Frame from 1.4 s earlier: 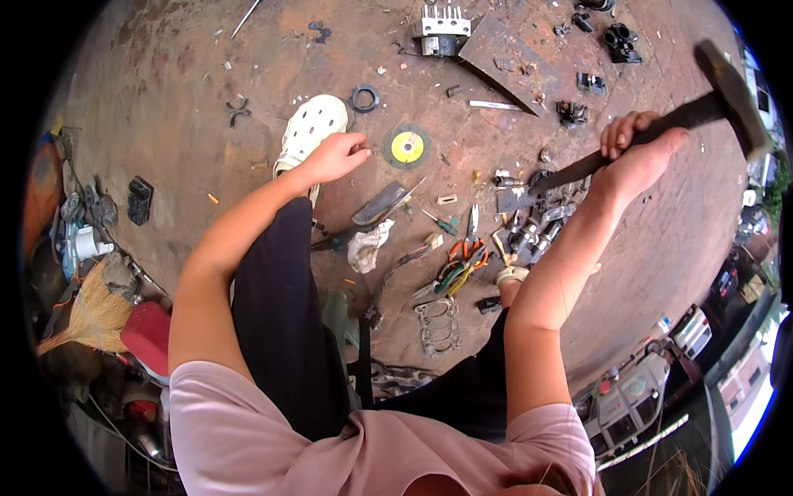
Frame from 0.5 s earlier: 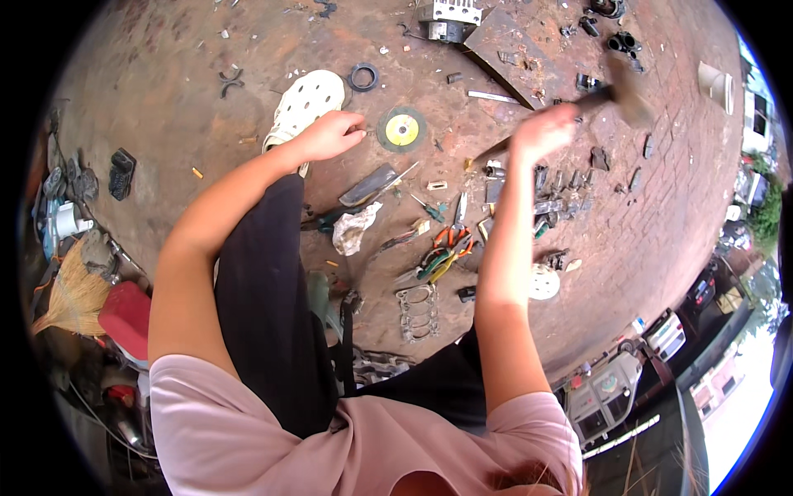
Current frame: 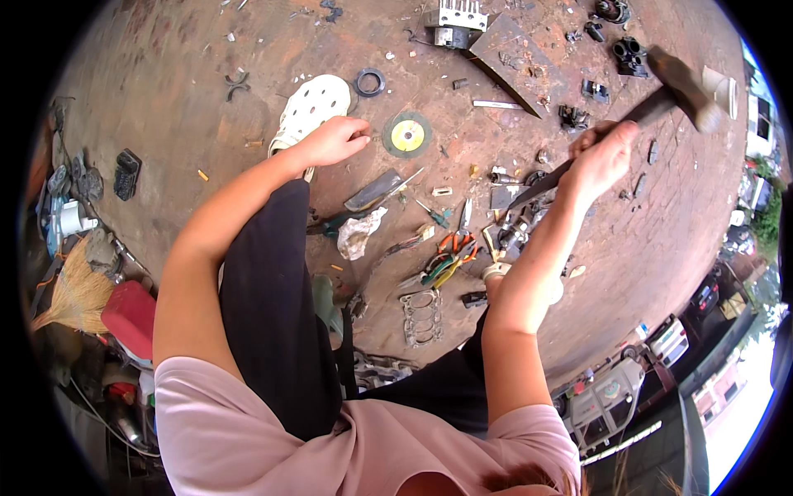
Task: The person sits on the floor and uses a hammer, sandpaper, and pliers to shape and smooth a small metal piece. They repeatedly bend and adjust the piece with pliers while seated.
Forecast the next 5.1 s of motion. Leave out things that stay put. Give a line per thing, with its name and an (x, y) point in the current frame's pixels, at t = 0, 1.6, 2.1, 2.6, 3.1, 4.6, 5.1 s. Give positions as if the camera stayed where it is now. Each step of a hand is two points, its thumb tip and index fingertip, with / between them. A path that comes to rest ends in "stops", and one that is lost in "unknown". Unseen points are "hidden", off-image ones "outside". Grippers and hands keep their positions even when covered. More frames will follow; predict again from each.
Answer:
hammer with dark handle: (650, 108) (447, 176) stops
small metal piece: (509, 61) (509, 61) (517, 66) (516, 89) (529, 93) outside outside
left hand: (367, 141)/(362, 138) (368, 141)/(366, 136) (365, 140)/(361, 137) (364, 138)/(360, 135) (363, 139)/(358, 136) outside outside
right hand: (633, 129)/(595, 136) (509, 79)/(529, 76) (499, 64)/(512, 62) (502, 81)/(509, 79) (523, 90)/(517, 87) outside outside

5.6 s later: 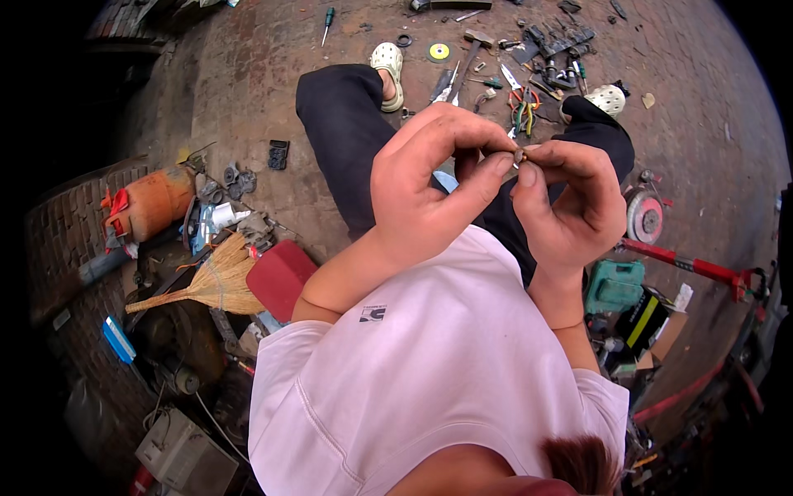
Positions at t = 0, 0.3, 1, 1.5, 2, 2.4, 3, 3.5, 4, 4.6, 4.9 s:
small metal piece: (519, 155) (515, 153) (517, 135) (520, 139) (512, 137) (516, 141) (521, 145) (536, 150) (521, 141) (514, 132) (512, 132)
left hand: (500, 159)/(502, 145) (499, 158)/(499, 145) (498, 145)/(498, 130) (497, 151)/(498, 136) (493, 150)/(494, 138) (492, 147)/(492, 135) (495, 151)/(494, 132) (499, 155)/(497, 135) (500, 158)/(498, 141) (501, 148)/(498, 128) (497, 140)/(497, 121)
right hand: (514, 160)/(536, 151) (511, 157)/(531, 145) (513, 142)/(518, 118) (519, 146)/(521, 125) (519, 140)/(516, 134) (535, 133)/(514, 128) (533, 153)/(529, 130) (543, 159)/(541, 130) (534, 146)/(509, 131) (515, 144)/(528, 129) (508, 143)/(523, 128)

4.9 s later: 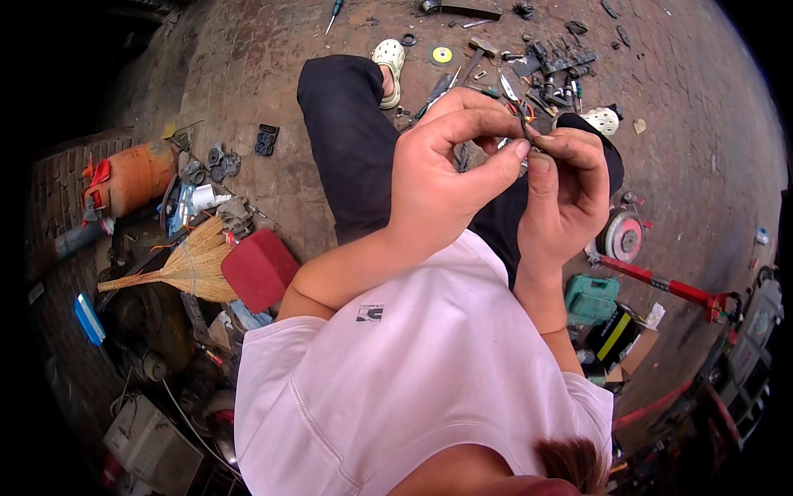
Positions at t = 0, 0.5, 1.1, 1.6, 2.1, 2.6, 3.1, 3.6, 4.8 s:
small metal piece: (532, 145) (527, 150) (545, 142) (522, 143) (516, 135) (536, 128) (572, 129) hidden (563, 154)
left hand: (518, 150)/(520, 133) (511, 156)/(499, 147) (505, 155)/(506, 139) (500, 147)/(499, 136) (478, 122)/(477, 112) (516, 135)/(517, 120) (555, 163)/(541, 165) (521, 147)/(510, 153) (342, 48)/(354, 44)
right hand: (529, 155)/(544, 143) (523, 156)/(536, 139) (556, 146)/(545, 128) (525, 147)/(526, 132) (522, 137)/(515, 128) (549, 133)/(547, 127) (598, 128)/(582, 166) (680, 124)/(674, 161) (565, 149)/(546, 178)

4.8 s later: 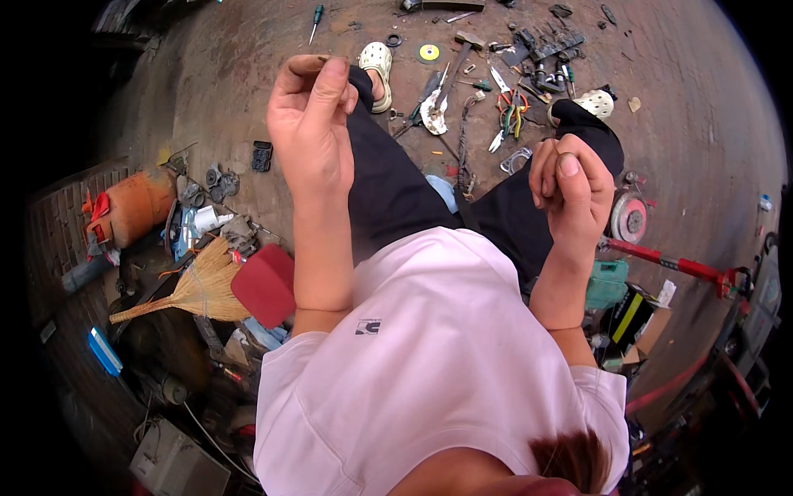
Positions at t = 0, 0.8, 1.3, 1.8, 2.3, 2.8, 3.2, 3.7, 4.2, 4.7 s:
small metal piece: (564, 154) (500, 118) (525, 107) (522, 100) (518, 83) (577, 149) (589, 191) (582, 183) (581, 179) (574, 177)
folded dark sandpaper: (430, 86) (430, 86) (430, 86) (429, 90) (483, 70) (582, 120) (598, 185) (593, 173) (597, 165) (600, 156)
left hand: (324, 67)/(336, 60) (493, 125)/(495, 115) (426, 100)/(417, 99) (423, 103)/(412, 99) (480, 77)/(473, 73) (558, 154)/(550, 116) (557, 208)/(579, 174) (556, 199)/(571, 166) (556, 186)/(573, 154) (553, 187)/(558, 155)
right hand: (565, 149)/(548, 180) (505, 116)/(503, 120) (529, 105)/(527, 106) (523, 101)/(517, 99) (519, 87)/(518, 85) (571, 155)/(589, 147) (580, 196)/(604, 195) (580, 194)/(603, 194) (569, 186)/(596, 189) (575, 177)/(599, 186)

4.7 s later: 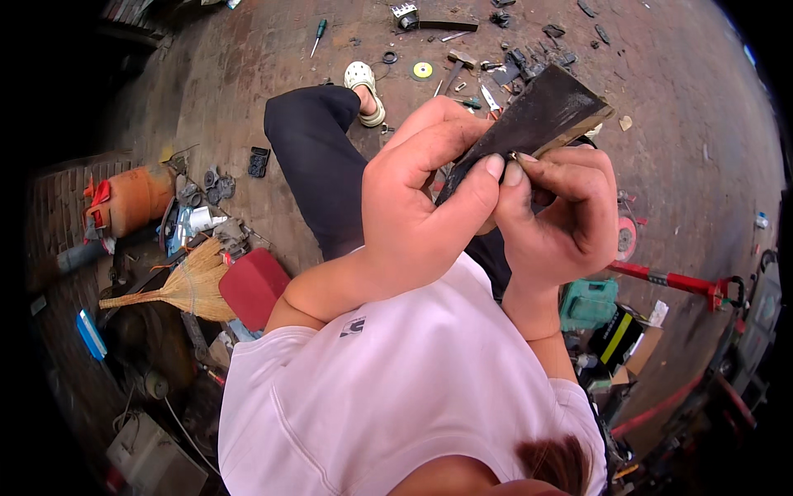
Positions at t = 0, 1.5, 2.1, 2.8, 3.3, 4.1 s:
small metal piece: (514, 156) (557, 87) (605, 152) (589, 145) (525, 133) (533, 129)
folded dark sandpaper: (530, 128) (514, 136) (466, 83) (477, 90) (521, 100) (520, 114)
left hand: (494, 167)/(499, 138) (490, 164)/(495, 147) (441, 122)/(441, 88) (452, 126)/(453, 93) (493, 144)/(491, 100) (495, 151)/(504, 116)
right hand: (518, 159)/(539, 162) (549, 117)/(564, 122) (608, 168)/(594, 155) (597, 156)/(580, 146) (517, 143)/(539, 140) (517, 140)/(544, 132)

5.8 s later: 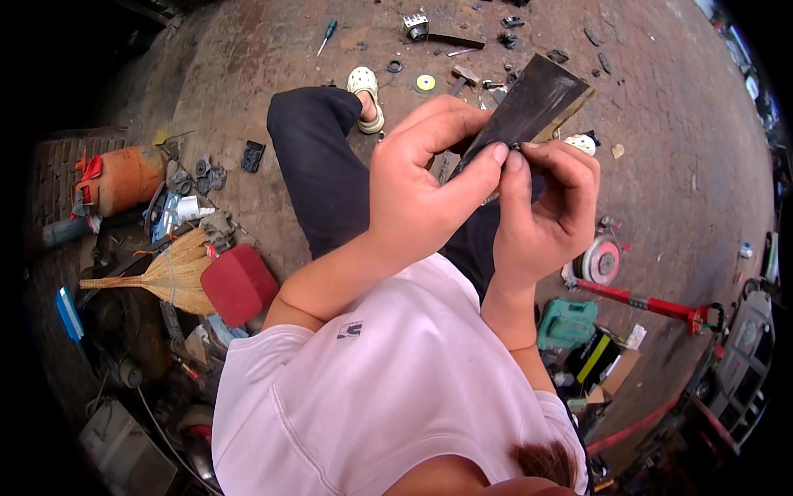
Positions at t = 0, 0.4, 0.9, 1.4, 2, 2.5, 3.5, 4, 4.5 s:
small metal piece: (515, 146) (530, 142) (537, 148) (541, 162) (556, 149) (534, 151) (540, 142) (567, 150) (540, 150)
folded dark sandpaper: (524, 119) (526, 128) (533, 139) (545, 153) (546, 140) (543, 138) (542, 127) (545, 147) (542, 139)
left hand: (497, 155)/(492, 128) (500, 156)/(507, 128) (507, 162)/(522, 134) (511, 167)/(533, 141) (511, 168)/(523, 144) (509, 160)/(519, 137) (504, 152)/(515, 128) (510, 166)/(529, 143) (504, 156)/(525, 130)
right hand: (512, 156)/(533, 148) (519, 153)/(542, 148) (523, 159)/(547, 151) (531, 162)/(559, 157) (539, 156)/(571, 152) (529, 153)/(559, 145) (517, 147)/(560, 148) (538, 156)/(575, 156) (526, 153)/(554, 152)

